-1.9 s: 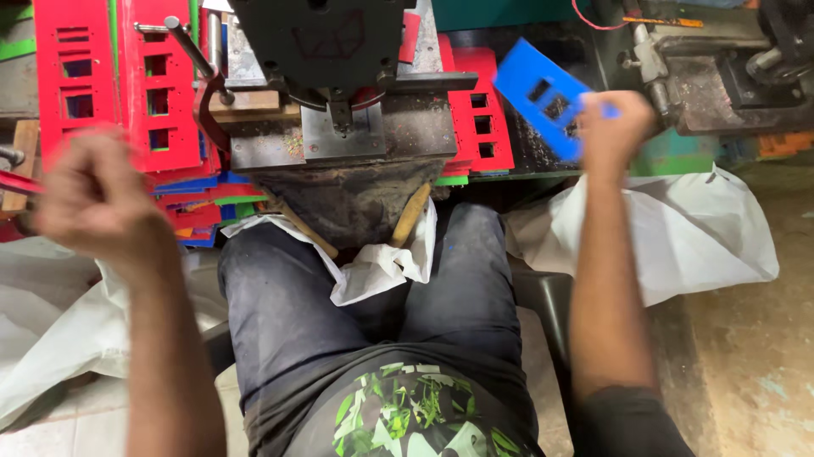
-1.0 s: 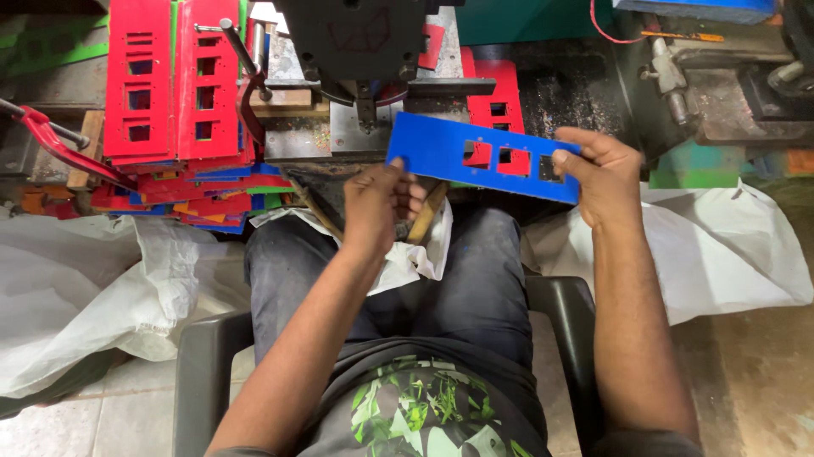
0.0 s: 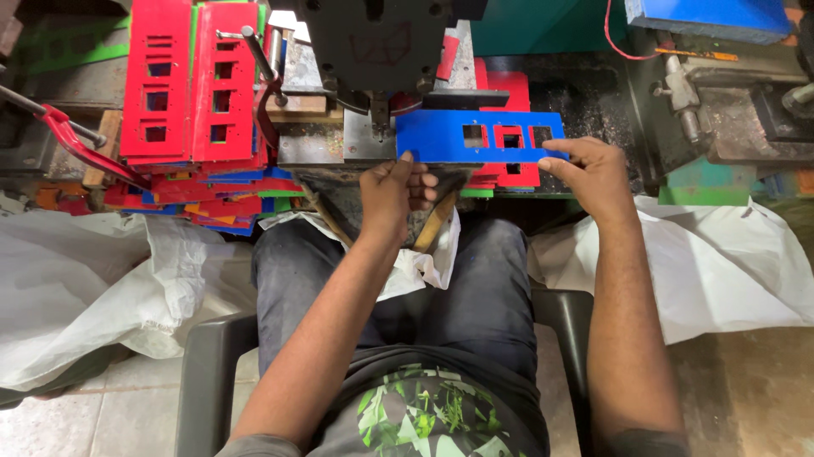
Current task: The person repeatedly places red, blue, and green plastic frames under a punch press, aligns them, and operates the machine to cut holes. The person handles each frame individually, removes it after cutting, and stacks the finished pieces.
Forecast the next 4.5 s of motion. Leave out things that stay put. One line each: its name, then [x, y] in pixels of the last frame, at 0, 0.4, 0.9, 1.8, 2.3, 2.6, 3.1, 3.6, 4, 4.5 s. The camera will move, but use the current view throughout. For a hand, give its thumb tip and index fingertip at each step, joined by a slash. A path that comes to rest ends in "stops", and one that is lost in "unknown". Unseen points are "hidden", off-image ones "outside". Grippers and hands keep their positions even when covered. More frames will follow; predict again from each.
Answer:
blue plastic frame: [481, 136] [453, 98] [455, 103] [391, 58] [424, 88] [422, 97] [431, 99] [436, 87] stops
left hand: [407, 154]/[422, 169] [373, 167]/[367, 120] [380, 175]/[373, 122] [297, 142]/[293, 80] [343, 159]/[344, 110] [345, 167]/[344, 117] [355, 169]/[351, 123] [346, 155]/[353, 110] [342, 150]/[351, 104] [348, 158]/[350, 104]
right hand: [543, 167]/[547, 144] [519, 131]/[531, 105] [523, 136]/[535, 111] [472, 98]/[486, 69] [489, 119]/[501, 95] [486, 124]/[498, 102] [495, 128]/[505, 106] [499, 124]/[508, 108] [495, 115]/[506, 100] [498, 116]/[507, 98]

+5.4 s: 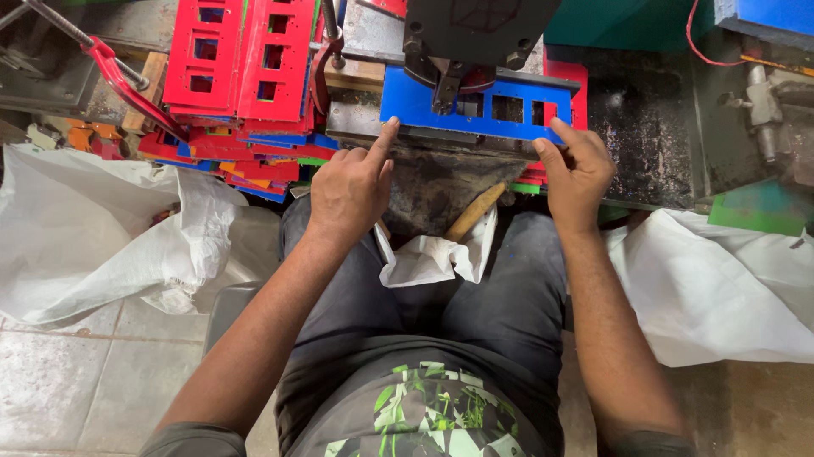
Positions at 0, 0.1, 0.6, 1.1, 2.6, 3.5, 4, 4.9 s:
blue plastic frame: [476, 105] [477, 105] [477, 105] [481, 104] [196, 3] [208, 11] [208, 22] [208, 22]
red plastic frame: [579, 102] [579, 102] [579, 102] [579, 102] [579, 102] [573, 116] [742, 165] [563, 132]
left hand: [388, 165]/[394, 118] [389, 165]/[394, 117] [375, 100]/[365, 95] [384, 99]/[385, 104] [232, 32]/[196, 33] [208, 5]/outside [483, 212]/[476, 192] [456, 141]/[465, 151]
right hand: [538, 143]/[553, 122] [539, 143]/[552, 123] [572, 115]/[591, 91] [559, 102]/[578, 73] [365, 246]/[366, 208] [572, 162]/[594, 166] outside [613, 177]/[621, 147]

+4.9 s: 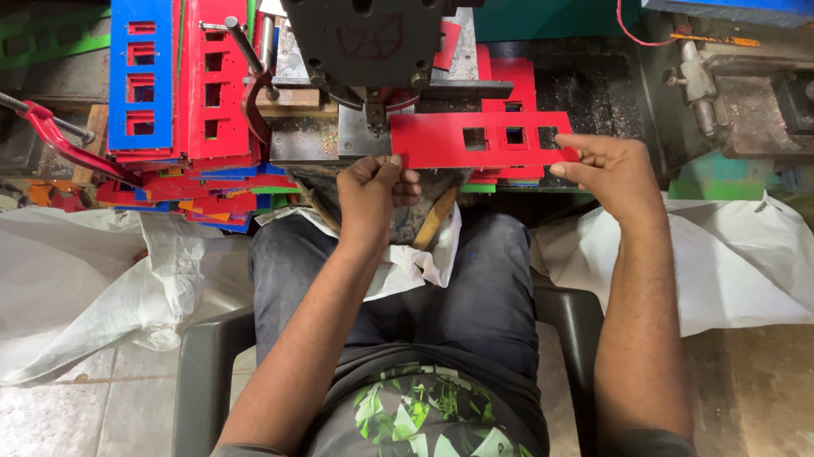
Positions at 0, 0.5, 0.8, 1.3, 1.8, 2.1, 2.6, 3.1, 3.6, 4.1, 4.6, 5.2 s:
red plastic frame: [483, 140] [479, 120] [475, 121] [460, 123] [406, 120] [384, 120] [391, 124] [389, 124] [386, 119] stops
left hand: [396, 155]/[407, 163] [395, 186]/[398, 142] [392, 192]/[394, 143] [391, 196]/[389, 141] [345, 186]/[344, 141] [324, 183]/[327, 141] stops
right hand: [555, 169]/[560, 139] [547, 158]/[556, 128] [547, 149]/[575, 108] [538, 150]/[557, 115] [494, 151]/[520, 118] [476, 147]/[500, 114] stops

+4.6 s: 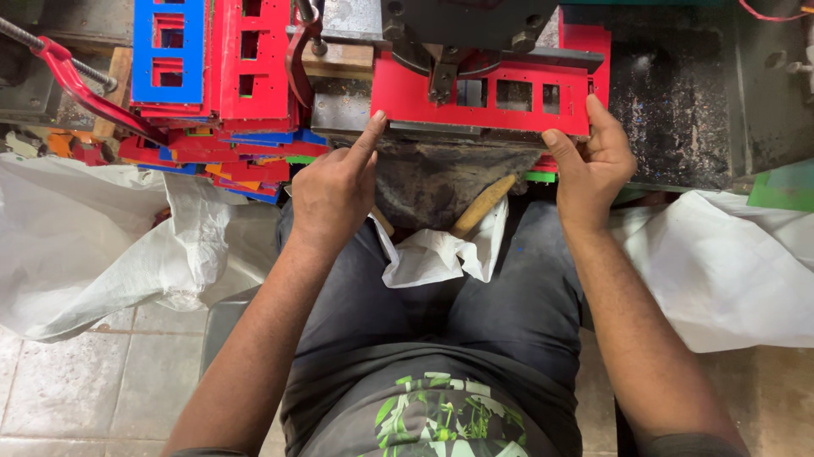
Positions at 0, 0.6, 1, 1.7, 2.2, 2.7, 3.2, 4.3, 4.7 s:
red plastic frame: [481, 94] [480, 93] [479, 93] [482, 90] [482, 90] [482, 90] [481, 109] outside outside
left hand: [373, 155]/[382, 110] [371, 154]/[382, 111] [371, 156]/[380, 111] [372, 159]/[379, 110] [372, 158]/[379, 109] [370, 158]/[379, 110] [371, 167]/[376, 137] [198, 41]/[143, 24] [216, 25]/[171, 14]
right hand: [550, 131]/[587, 96] [551, 130]/[587, 96] [550, 131]/[587, 97] [562, 130]/[592, 93] [586, 118]/[590, 95] [588, 114]/[589, 94] [575, 149]/[592, 116] [357, 289]/[354, 224] [604, 206]/[620, 170]

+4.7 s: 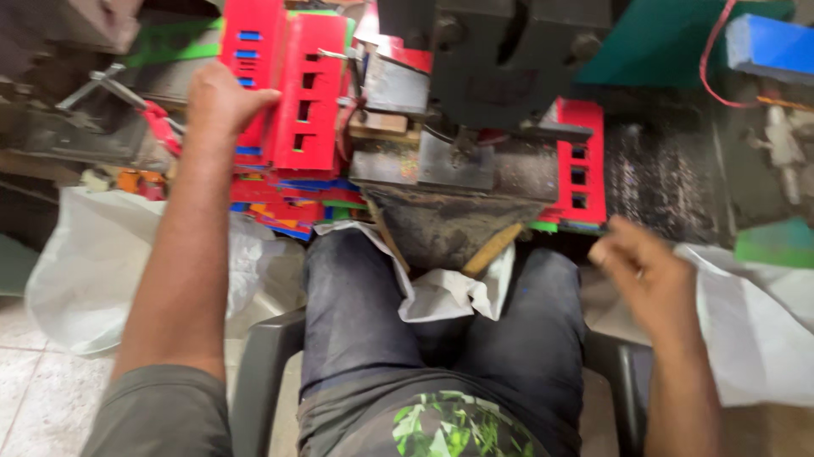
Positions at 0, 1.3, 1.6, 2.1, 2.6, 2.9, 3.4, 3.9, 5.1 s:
red plastic frame: [249, 66] [245, 84] stops
red plastic frame: [579, 163] [640, 271] [594, 223] [574, 178] [568, 178] [565, 178] [550, 173] [498, 165] [498, 164]
left hand: [278, 95]/[243, 85] [516, 257]/[521, 266] [485, 210]/[489, 222] [477, 225]/[477, 181] [469, 228]/[472, 178] [463, 231]/[470, 179] [456, 231]/[456, 177] [407, 219]/[408, 171] [400, 200]/[408, 160]
right hand: [600, 256]/[613, 225] [737, 242]/[737, 225] [640, 265]/[646, 227] [617, 209]/[629, 181] [608, 202]/[624, 167] [606, 200]/[627, 164] [594, 200]/[621, 165] [543, 191]/[579, 159] [540, 179]/[577, 152]

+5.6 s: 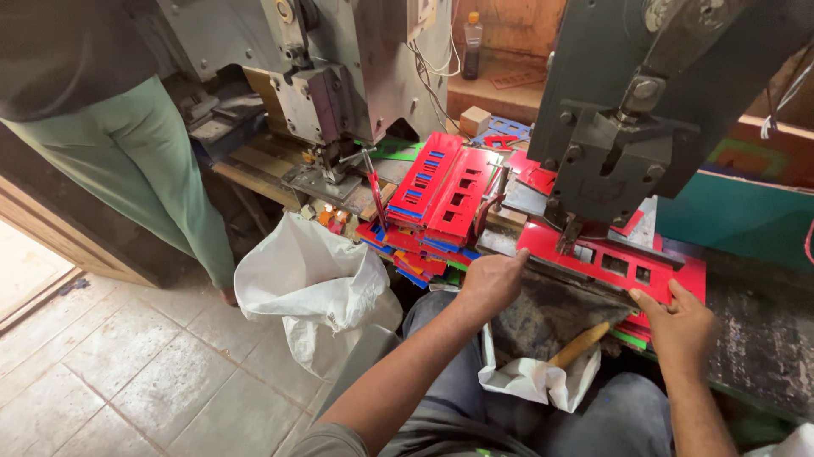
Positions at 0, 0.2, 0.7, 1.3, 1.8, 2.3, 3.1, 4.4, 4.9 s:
red plastic frame: [594, 259] [595, 257] [593, 260] [595, 260] [593, 262] [592, 262] [593, 261] [512, 318] [433, 171]
left hand: [512, 275]/[522, 250] [513, 274]/[521, 250] [514, 277]/[523, 251] [520, 282]/[521, 252] [511, 281]/[523, 256] [519, 273]/[524, 256] [513, 246]/[511, 262] [445, 258]/[450, 264] [452, 195]/[423, 175]
right hand: [635, 294]/[675, 283] [637, 295]/[674, 285] [638, 296]/[676, 288] [639, 296]/[676, 286] [639, 302]/[677, 287] [642, 303]/[675, 285] [662, 297]/[681, 284] [583, 384]/[584, 379] [457, 304]/[471, 267]

